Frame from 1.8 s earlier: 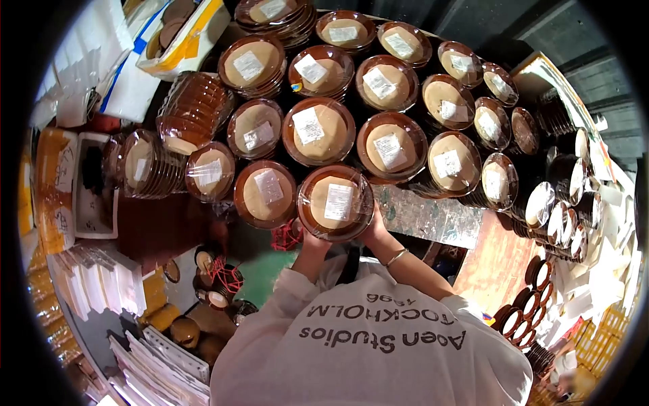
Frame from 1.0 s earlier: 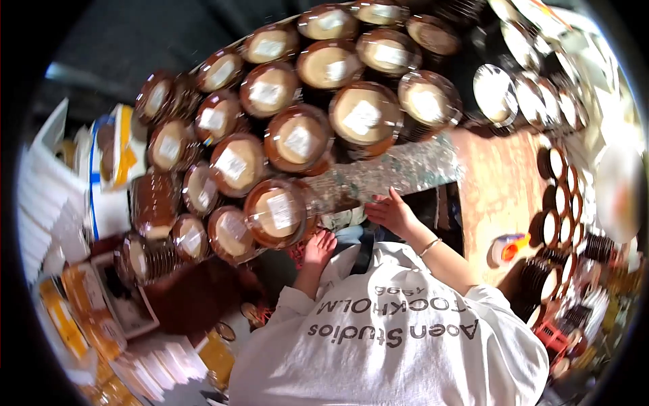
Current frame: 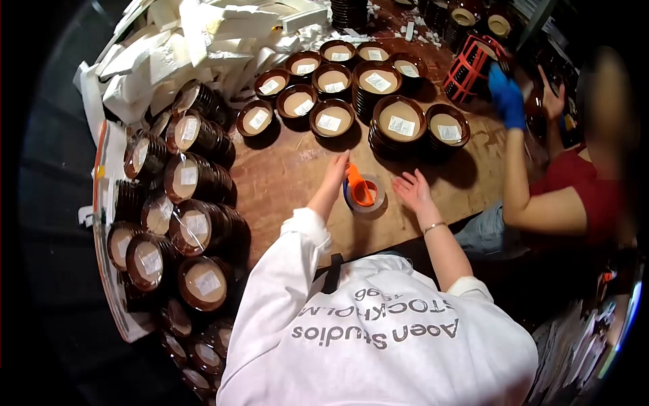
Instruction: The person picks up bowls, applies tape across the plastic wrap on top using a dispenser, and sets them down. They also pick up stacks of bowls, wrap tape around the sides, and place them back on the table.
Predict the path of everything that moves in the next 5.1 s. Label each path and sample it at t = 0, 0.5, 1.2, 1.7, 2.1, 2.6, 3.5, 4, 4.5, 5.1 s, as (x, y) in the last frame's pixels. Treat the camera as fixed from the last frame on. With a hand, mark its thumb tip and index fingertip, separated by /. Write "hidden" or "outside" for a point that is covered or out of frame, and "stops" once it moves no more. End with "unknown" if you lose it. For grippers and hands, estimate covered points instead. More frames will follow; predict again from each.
stack of brown bowls: (398, 126) (398, 115) (404, 128) (427, 173) (342, 173) (280, 211) (287, 205) stops
blue and orange tape dispenser: (362, 190) (362, 190) (362, 190) (362, 190) (362, 190) (362, 190) (353, 188) (356, 183) (358, 182) (363, 162)
left hand: (346, 156)/(349, 159) (373, 133)/(376, 132) (376, 139)/(377, 129) (388, 148)/(397, 153) (290, 167)/(308, 161) (255, 216)/(270, 202) (263, 226)/(269, 225) (271, 227)/(276, 224) (249, 215)/(250, 211) (286, 197)/(266, 173)
right hand: (416, 170)/(402, 175) (278, 137)/(278, 132) (276, 155)/(278, 156) (436, 191)/(426, 189) (364, 169)/(350, 168) (301, 188)/(295, 196) (328, 191)/(332, 192) (345, 208)/(350, 194) (347, 203)/(352, 189) (376, 184)/(359, 166)

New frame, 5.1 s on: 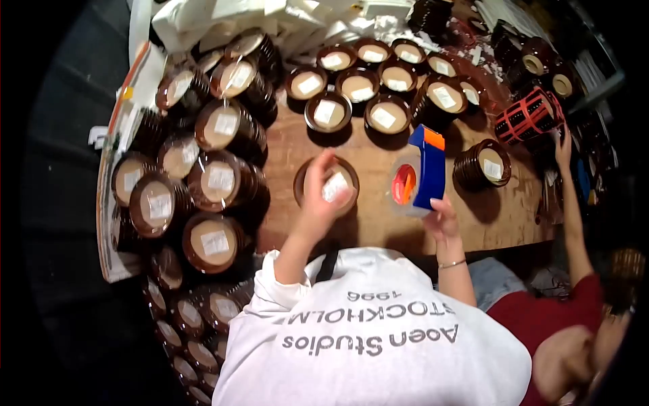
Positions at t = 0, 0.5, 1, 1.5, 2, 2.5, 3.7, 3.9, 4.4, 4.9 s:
stack of brown bowls: (327, 187) (327, 187) (334, 189) (343, 190) (335, 184) (335, 184) (335, 184) (335, 184) (350, 186) (348, 184)
blue and orange tape dispenser: (420, 174) (404, 192) (402, 183) (358, 186) (351, 224) (365, 237) (300, 99) (260, 140) (280, 130) (314, 126)
left hand: (350, 187)/(331, 154) (358, 190)/(342, 163) (310, 185)/(326, 183) (314, 198)/(327, 190) (326, 222)/(311, 206) (339, 215)/(332, 227) (278, 205)/(282, 215) (292, 202)/(294, 209) (315, 197)/(316, 205) (308, 191)/(317, 189)
right hand: (435, 202)/(420, 178) (434, 200)/(404, 192) (436, 198)/(404, 192) (361, 229)/(351, 192) (375, 258)/(361, 226) (389, 271)/(372, 242) (281, 117)/(286, 81) (241, 162)/(257, 127) (255, 150)/(281, 128) (299, 136)/(317, 121)

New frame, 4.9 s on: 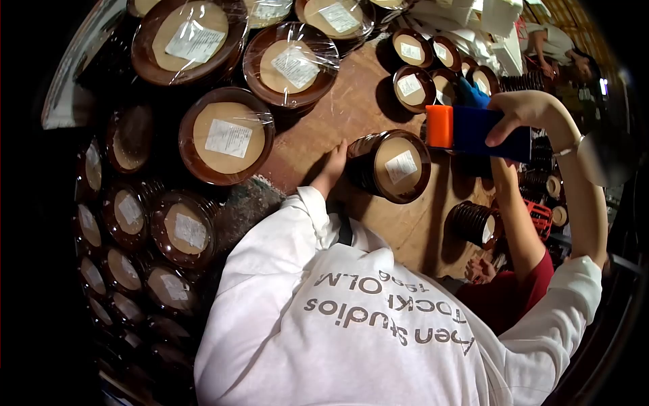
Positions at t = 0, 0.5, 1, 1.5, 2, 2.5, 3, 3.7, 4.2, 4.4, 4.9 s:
stack of brown bowls: (391, 165) (403, 167) (427, 174) (429, 195) (412, 177) (379, 157) (374, 156) (411, 173) (376, 168) (382, 166) (373, 167)
blue and orange tape dispenser: (477, 131) (489, 168) (499, 281) (416, 255) (389, 208) (390, 205) (422, 231) (422, 221) (437, 166) (431, 145) (483, 196)
left hand: (345, 142)/(350, 144) (385, 201)/(399, 180) (391, 187)/(404, 174) (384, 198)/(398, 189) (389, 223)/(402, 214) (368, 198)/(380, 189) (363, 195)/(377, 187) (419, 129)/(409, 133) (348, 150)/(362, 161) (335, 144)/(350, 155) (328, 152)/(334, 155)
right hand: (494, 148)/(494, 139) (491, 173)/(491, 154) (500, 290)/(498, 280) (412, 248)/(407, 251) (382, 202)/(381, 206) (383, 198)/(385, 192) (425, 226)/(415, 229) (425, 221)/(412, 217) (431, 172)/(425, 164) (427, 154)/(421, 148) (467, 221)/(471, 192)

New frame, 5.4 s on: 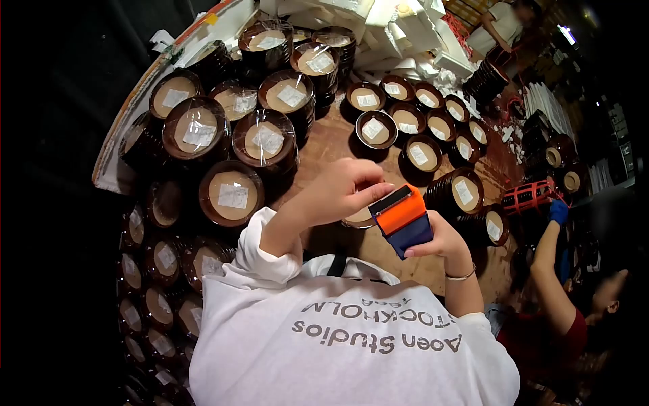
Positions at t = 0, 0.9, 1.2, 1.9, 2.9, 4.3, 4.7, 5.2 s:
stack of brown bowls: (359, 206) (359, 206) (359, 206) (366, 204) (356, 196) (397, 176) (398, 162) (390, 161)
blue and orange tape dispenser: (402, 220) (445, 162) (344, 142) (354, 146) (408, 187) (419, 223) (403, 214) (397, 196)
left hand: (388, 191)/(372, 190) (302, 186)/(308, 201) (312, 192)/(311, 200) (326, 198)/(322, 203) (347, 228)/(352, 209) (375, 175)/(369, 166) (369, 157)/(363, 149) (353, 144)/(343, 142)
right hand: (407, 257)/(394, 223) (477, 178)/(474, 165) (347, 146)/(363, 141) (357, 147)/(373, 146) (408, 186)/(414, 185) (429, 216)/(419, 224) (416, 207)/(406, 214) (408, 187)/(399, 195)

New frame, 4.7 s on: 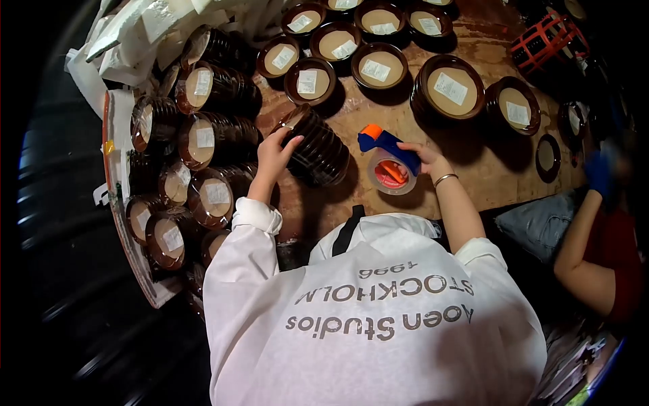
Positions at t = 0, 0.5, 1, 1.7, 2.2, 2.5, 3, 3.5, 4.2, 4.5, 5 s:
stack of brown bowls: (312, 147) (308, 146) (305, 152) (307, 172) (320, 164) (321, 148) (317, 152) (317, 168) (250, 198) (273, 187) (287, 187)
blue and orange tape dispenser: (389, 160) (370, 145) (377, 179) (373, 183) (375, 175) (367, 157) (383, 180) (361, 192) (307, 184) (302, 191) (331, 278)
left hand: (301, 140)/(293, 132) (281, 136)/(273, 138) (259, 147)/(263, 156) (266, 211)/(273, 185) (287, 196)/(313, 178) (296, 181)/(302, 146) (296, 172)/(284, 147) (297, 168)/(304, 168) (269, 177)/(248, 165) (286, 164)/(278, 144) (285, 161)/(280, 142)
right hand: (399, 144)/(394, 157) (375, 127)/(373, 140) (386, 160)/(378, 168) (379, 162)/(373, 173) (382, 157)/(376, 168) (379, 137)/(369, 145) (397, 158)/(385, 168) (371, 169)/(355, 190) (301, 164)/(308, 179) (297, 173)/(303, 186) (337, 272)/(341, 283)

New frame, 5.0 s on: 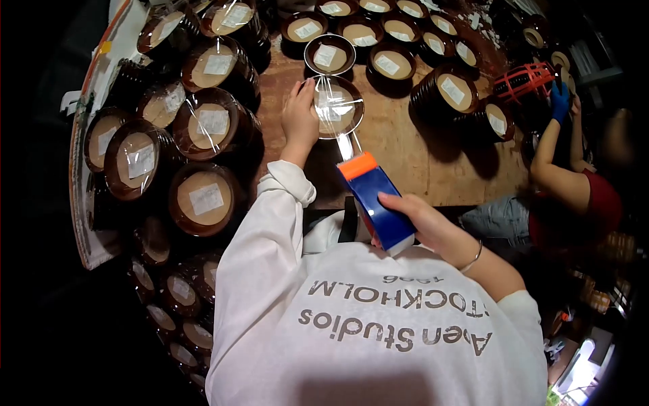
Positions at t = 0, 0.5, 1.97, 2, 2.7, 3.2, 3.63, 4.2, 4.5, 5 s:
stack of brown bowls: (333, 108) (332, 109) (329, 107) (330, 107) (330, 106) (337, 117) (346, 114) (335, 164) (311, 287) (297, 351)
blue and orange tape dispenser: (375, 203) (356, 197) (403, 147) (403, 146) (396, 151) (396, 151) (396, 151) (396, 151) (396, 151) hidden
left hand: (310, 102)/(313, 82) (309, 101)/(312, 81) (347, 136)/(355, 105) (347, 136)/(354, 104) (303, 102)/(302, 102) (295, 142)/(303, 142) (308, 134)/(319, 132) (294, 193)/(306, 179) (299, 307)/(291, 290) (303, 363)/(289, 350)
right hand: (384, 195)/(375, 218) (358, 186)/(352, 202) (384, 146)/(401, 147) (383, 147)/(399, 147) (352, 102)/(345, 104) (348, 80)/(341, 90) (352, 81)/(345, 92) (349, 126)/(334, 135) (286, 276)/(288, 279) (272, 355)/(280, 349)

